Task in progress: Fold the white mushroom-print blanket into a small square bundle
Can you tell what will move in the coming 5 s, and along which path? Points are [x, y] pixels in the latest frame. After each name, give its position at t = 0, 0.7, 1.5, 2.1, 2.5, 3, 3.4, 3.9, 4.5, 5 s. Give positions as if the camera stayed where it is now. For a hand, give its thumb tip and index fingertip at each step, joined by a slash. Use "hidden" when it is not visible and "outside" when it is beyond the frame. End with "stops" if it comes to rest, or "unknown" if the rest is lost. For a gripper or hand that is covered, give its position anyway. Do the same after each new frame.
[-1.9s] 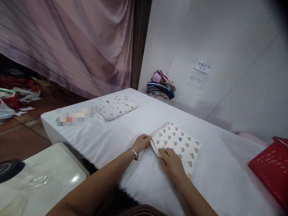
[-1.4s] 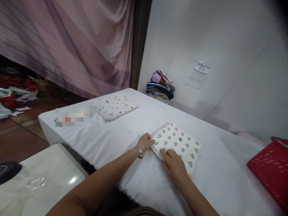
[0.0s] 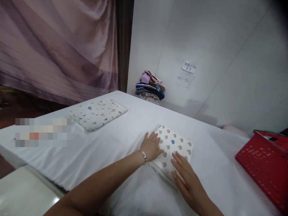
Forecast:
white mushroom-print blanket: [170, 151] [168, 153] [167, 152] [176, 156] [180, 112] [162, 142] stops
left hand: [164, 150]/[162, 139] [169, 143]/[165, 132] [157, 138]/[152, 134] [158, 149]/[158, 142] [159, 107]/[161, 101] [144, 154]/[153, 150] [146, 155]/[151, 145] [146, 153]/[149, 146] [137, 151]/[142, 143] [137, 150]/[143, 145]
right hand: [176, 175]/[171, 160] [166, 159]/[165, 147] [169, 134]/[170, 127] [188, 138]/[178, 127] [201, 116]/[199, 104] [180, 158]/[177, 151] [187, 166]/[186, 156] [181, 166]/[178, 154] [182, 168]/[174, 152] [181, 166]/[179, 151]

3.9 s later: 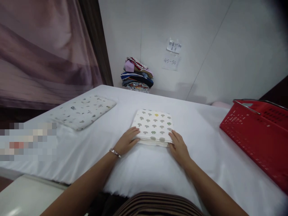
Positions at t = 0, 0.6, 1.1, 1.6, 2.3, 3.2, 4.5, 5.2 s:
left hand: [138, 139]/[140, 132] [130, 139]/[134, 131] [130, 138]/[135, 133] [142, 138]/[145, 136] [141, 137]/[142, 135] [158, 140]/[158, 139] [149, 138]/[153, 140] [160, 141]/[161, 141]
right hand: [172, 143]/[168, 133] [173, 144]/[165, 132] [172, 143]/[169, 131] [172, 143]/[168, 133] [164, 140]/[160, 134] [169, 140]/[162, 133] [171, 142]/[163, 136] [171, 144]/[163, 140]

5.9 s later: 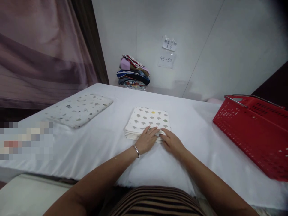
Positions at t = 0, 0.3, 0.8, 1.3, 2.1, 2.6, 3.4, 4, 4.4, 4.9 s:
white mushroom-print blanket: [148, 122] [148, 122] [149, 123] [149, 124] [149, 123] [150, 125] [150, 127] [151, 126] [149, 126] [155, 126]
left hand: [155, 138]/[156, 139] [156, 139]/[156, 139] [148, 138]/[149, 141] [138, 136]/[142, 133] [143, 132]/[143, 125] [146, 121]/[143, 115] [147, 114]/[144, 109] [144, 112]/[140, 107] [133, 121]/[128, 119] [144, 129]/[135, 123]
right hand: [165, 140]/[159, 136] [165, 142]/[160, 142] [165, 143]/[160, 142] [165, 144]/[160, 143] [151, 147]/[149, 133] [153, 122]/[156, 116] [152, 118]/[155, 112] [154, 119]/[158, 114] [164, 130]/[170, 122] [172, 128]/[171, 123]

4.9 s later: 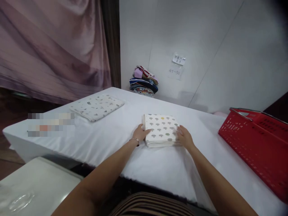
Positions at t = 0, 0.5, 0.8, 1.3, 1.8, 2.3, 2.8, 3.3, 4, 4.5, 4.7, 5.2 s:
left hand: [150, 130]/[142, 124] [145, 132]/[145, 130] [145, 133]/[145, 130] [145, 131]/[145, 129] [146, 132]/[145, 128] [146, 128]/[144, 127] [150, 122]/[145, 119] [152, 124]/[147, 117] [172, 140]/[175, 136] [180, 135]/[180, 135] stops
right hand: [177, 132]/[176, 128] [156, 143]/[152, 137] [151, 143]/[148, 137] [154, 138]/[151, 136] [152, 142]/[150, 137] [152, 146]/[146, 138] [150, 149]/[146, 137] [186, 139]/[182, 133] [185, 142]/[183, 135] [187, 142]/[183, 136] [187, 142]/[186, 139] [186, 142]/[182, 140]

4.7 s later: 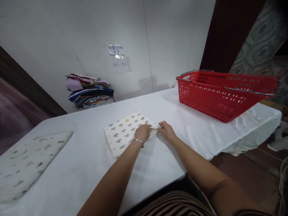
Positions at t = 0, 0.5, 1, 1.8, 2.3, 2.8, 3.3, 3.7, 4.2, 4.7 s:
left hand: [150, 129]/[152, 127] [150, 127]/[150, 129] [150, 127]/[150, 128] [151, 128]/[151, 129] [150, 127]/[150, 130] [150, 126]/[150, 130] [147, 123]/[147, 128] [148, 124]/[147, 119] [148, 123]/[147, 119] [150, 122]/[147, 118]

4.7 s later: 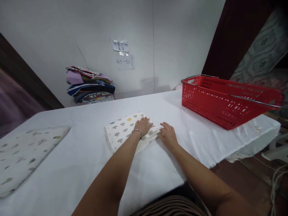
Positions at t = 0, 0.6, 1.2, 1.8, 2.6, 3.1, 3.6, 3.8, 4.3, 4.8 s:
left hand: [152, 124]/[149, 119] [154, 129]/[152, 122] [155, 131]/[153, 124] [153, 133]/[153, 125] [126, 145]/[123, 137] [120, 128]/[114, 124] [121, 129]/[115, 124] [119, 130]/[113, 125] [112, 149]/[107, 145] [114, 153]/[110, 150]
right hand: [161, 133]/[159, 132] [162, 134]/[160, 134] [163, 135]/[158, 127] [159, 139]/[154, 131] [131, 133]/[131, 125] [133, 135]/[133, 127] unknown

